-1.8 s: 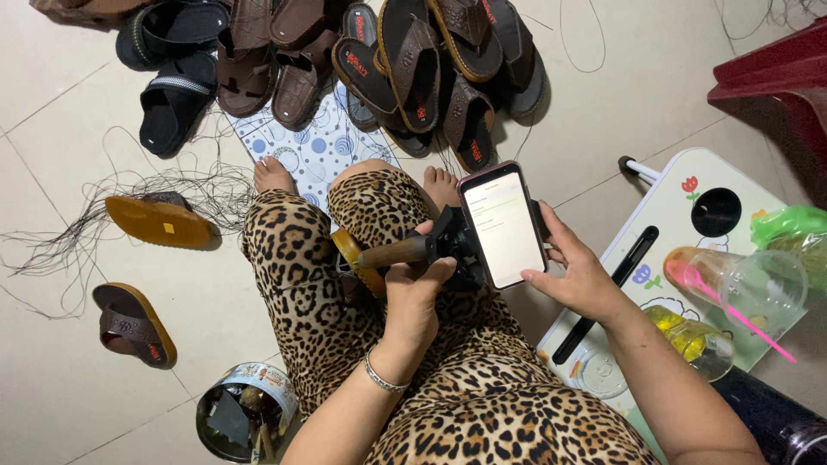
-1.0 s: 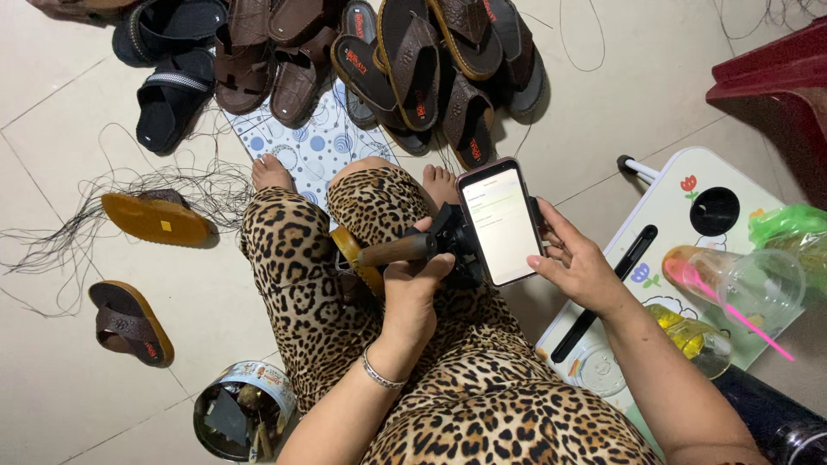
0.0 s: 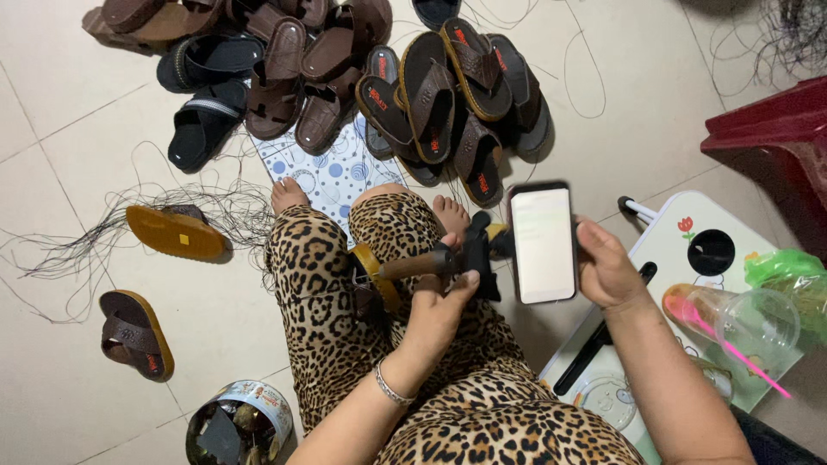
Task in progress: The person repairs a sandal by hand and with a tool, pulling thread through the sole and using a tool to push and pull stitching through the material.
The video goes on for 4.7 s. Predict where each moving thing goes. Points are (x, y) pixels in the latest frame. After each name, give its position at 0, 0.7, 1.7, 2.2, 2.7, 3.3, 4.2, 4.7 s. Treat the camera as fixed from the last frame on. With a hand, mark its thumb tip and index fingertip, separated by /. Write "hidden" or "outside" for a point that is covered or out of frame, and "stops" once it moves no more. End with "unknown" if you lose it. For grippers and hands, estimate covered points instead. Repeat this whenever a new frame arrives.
smartphone with black strap mount: (541, 243) (675, 32) outside hidden hidden hidden hidden hidden
wooden-handled stitching awl: (413, 266) (413, 266) (413, 266) (413, 266) (422, 274) (454, 271) (434, 252) (423, 242)
black stitching thread: hidden hidden hidden (330, 285) (337, 287) (394, 283) (440, 250) (325, 287)
left hand: (474, 273)/(453, 234) (289, 329)/(306, 318) (292, 311)/(308, 308) (337, 302)/(316, 290) (332, 306)/(337, 300) (343, 291)/(320, 253) (313, 340)/(294, 353) (208, 270)/(245, 271)
right hand: (583, 223)/(560, 216) (721, 31)/(691, 20) outside (529, 101)/(516, 84) (410, 281)/(398, 276) (430, 286)/(423, 278) (581, 111)/(566, 126) (401, 229)/(416, 272)

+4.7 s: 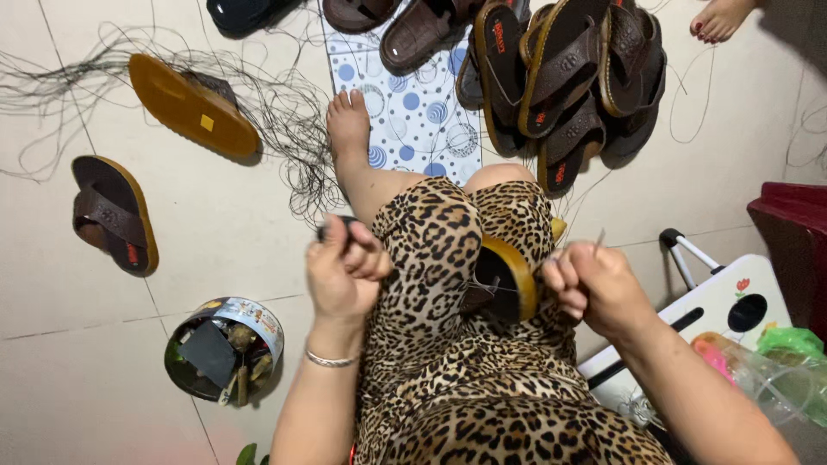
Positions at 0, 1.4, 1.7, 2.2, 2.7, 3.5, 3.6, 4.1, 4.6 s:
wooden-handled stitching awl: (588, 265) (584, 284) (564, 295) (575, 293) (585, 290) (561, 292) (565, 293) (603, 294) (573, 328)
brown sandal with amber sole: (501, 278) (521, 281) (509, 274) (502, 265) (512, 289) (502, 268) (502, 268) (511, 270) (504, 271)
black stitching thread: (476, 284) hidden hidden hidden hidden hidden hidden (562, 300) (552, 292)
left hand: (325, 216)/(372, 232) (545, 313)/(513, 256) (521, 312)/(498, 283) (511, 317)/(523, 294) (512, 322)/(489, 291) (522, 340)/(528, 323) (508, 309)/(515, 300) (529, 301)/(527, 260) (518, 321)/(526, 289)
right hand: (586, 250)/(577, 297) (626, 311)/(554, 276) (553, 303)/(547, 273) (653, 335)/(589, 273) (589, 312)/(549, 284) (568, 303)/(544, 274) (569, 304)/(545, 279) (592, 291)/(577, 292) (549, 314)/(539, 301)

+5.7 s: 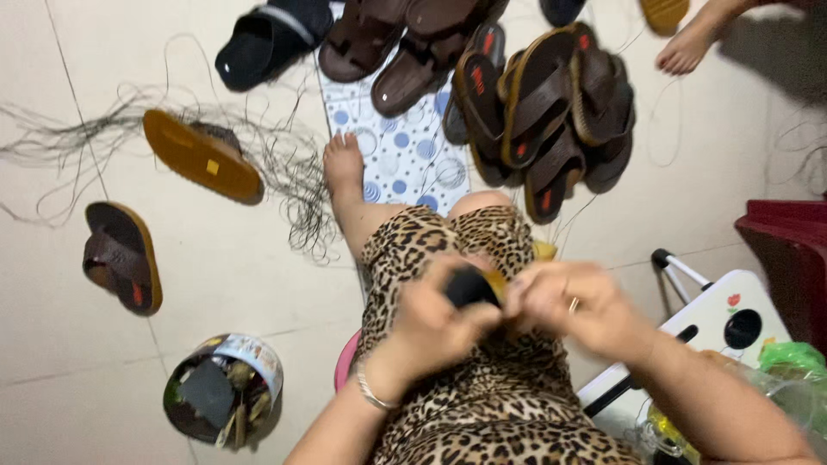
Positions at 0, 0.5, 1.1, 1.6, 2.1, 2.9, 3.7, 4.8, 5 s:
wooden-handled stitching awl: (571, 309) (573, 325) (611, 346) (587, 334) (562, 330) (619, 332) hidden (581, 319) (573, 319)
black stitching thread: hidden hidden hidden hidden hidden (558, 318) (566, 309) (317, 315) hidden
left hand: (484, 302)/(466, 272) (322, 318)/(353, 335) (419, 333)/(390, 293) (528, 354)/(506, 289) (527, 351)/(503, 314) (510, 341)/(501, 293) (466, 378)/(447, 394) (272, 287)/(266, 301) (429, 310)/(390, 263)
right hand: (533, 299)/(525, 320) (531, 308)/(531, 278) (584, 351)/(563, 319) (591, 353)/(539, 328) (542, 337)/(542, 319) (582, 348)/(571, 325) (777, 207)/(765, 206) (586, 347)/(542, 305) (580, 346)/(532, 313)

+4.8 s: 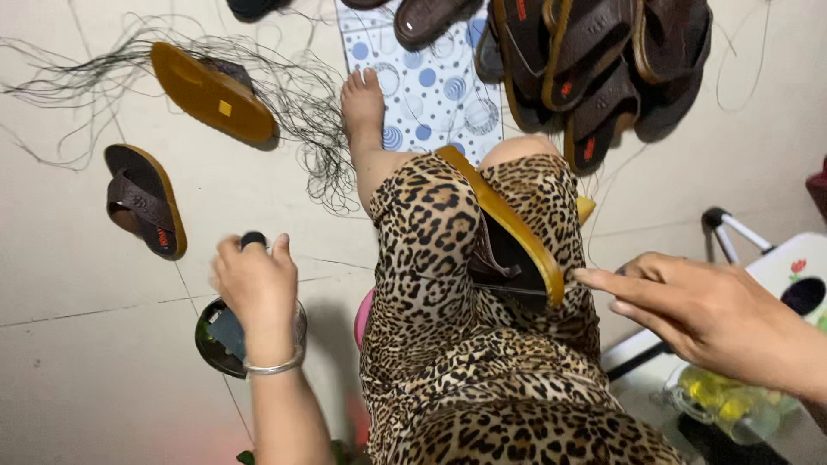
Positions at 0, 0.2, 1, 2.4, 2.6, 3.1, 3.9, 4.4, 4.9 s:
wooden-handled stitching awl: (627, 279) (617, 279) (585, 285) hidden (673, 232) (684, 300) (624, 260) (629, 324) hidden
brown sandal with amber sole: (507, 232) (507, 232) (507, 230) (503, 233) (503, 233) (494, 211) (508, 234) (501, 237) (511, 236)
black stitching thread: (333, 262) hidden hidden (620, 256) (592, 263) (604, 285) (576, 279) hidden hidden
left hand: (285, 232)/(280, 246) (453, 262)/(411, 208) (543, 313)/(523, 284) (471, 330)/(458, 333) (453, 298)/(483, 292) (567, 292)/(546, 283) (521, 323)/(498, 307) (333, 224)/(367, 209) (572, 345)/(553, 289)
right hand: (629, 309)/(582, 261) (622, 308)/(570, 270) (591, 296)/(579, 266) outside (643, 225)/(634, 200) (645, 305)/(635, 305) (590, 265)/(573, 222) (603, 330)/(577, 343) (638, 332)/(607, 332)

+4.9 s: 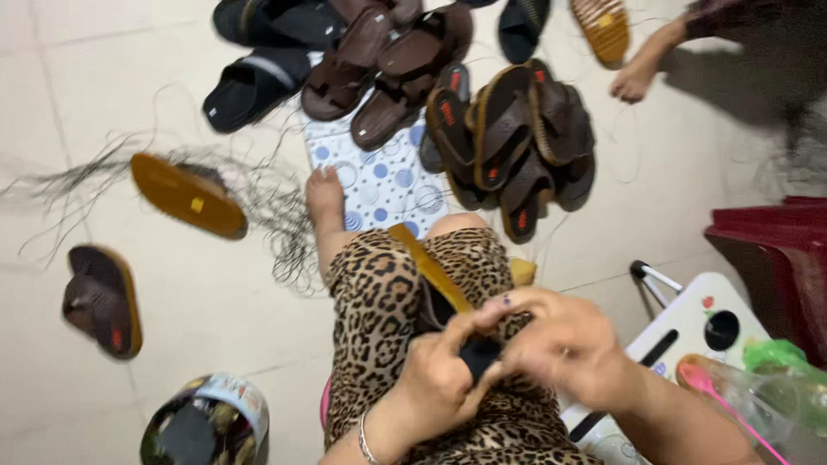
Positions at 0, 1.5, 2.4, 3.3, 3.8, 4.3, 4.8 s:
wooden-handled stitching awl: hidden (548, 361) (554, 357) (525, 360) (594, 358) (552, 389) (542, 358)
black stitching thread: hidden hidden hidden hidden (530, 364) (485, 379) (489, 365)
left hand: (494, 369)/(477, 326) (491, 401)/(456, 322) (510, 376)/(477, 306) (491, 404)/(492, 403) (465, 362)/(462, 328) (442, 362)/(435, 342) (424, 403)/(439, 406)
right hand: (527, 340)/(513, 350) (543, 383)/(508, 355) (562, 380)/(515, 353) (517, 366)/(503, 344) (572, 372)/(544, 338) (523, 399)/(502, 392) (648, 280)/(654, 271)

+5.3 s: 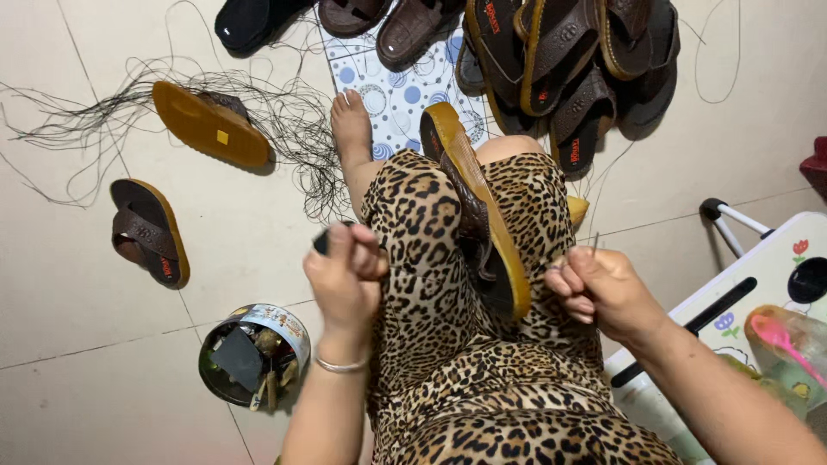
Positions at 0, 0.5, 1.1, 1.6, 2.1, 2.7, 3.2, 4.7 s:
wooden-handled stitching awl: (588, 269) (609, 283) (601, 298) (557, 302) (660, 300) (590, 293) (556, 301) hidden
black stitching thread: (538, 289) (318, 283) hidden hidden hidden hidden hidden (619, 259)
left hand: (338, 226)/(377, 237) (255, 266)/(244, 279) (543, 317)/(507, 243) (516, 328)/(498, 302) (498, 307)/(497, 284) (531, 321)/(503, 249) (511, 312)/(481, 313) (466, 348)/(422, 361)
right hand: (582, 252)/(580, 296) (605, 319)/(568, 274) (626, 321)/(555, 290) (555, 310)/(545, 288) (701, 325)/(620, 278) (612, 310)/(547, 293) (555, 311)/(544, 291) unknown

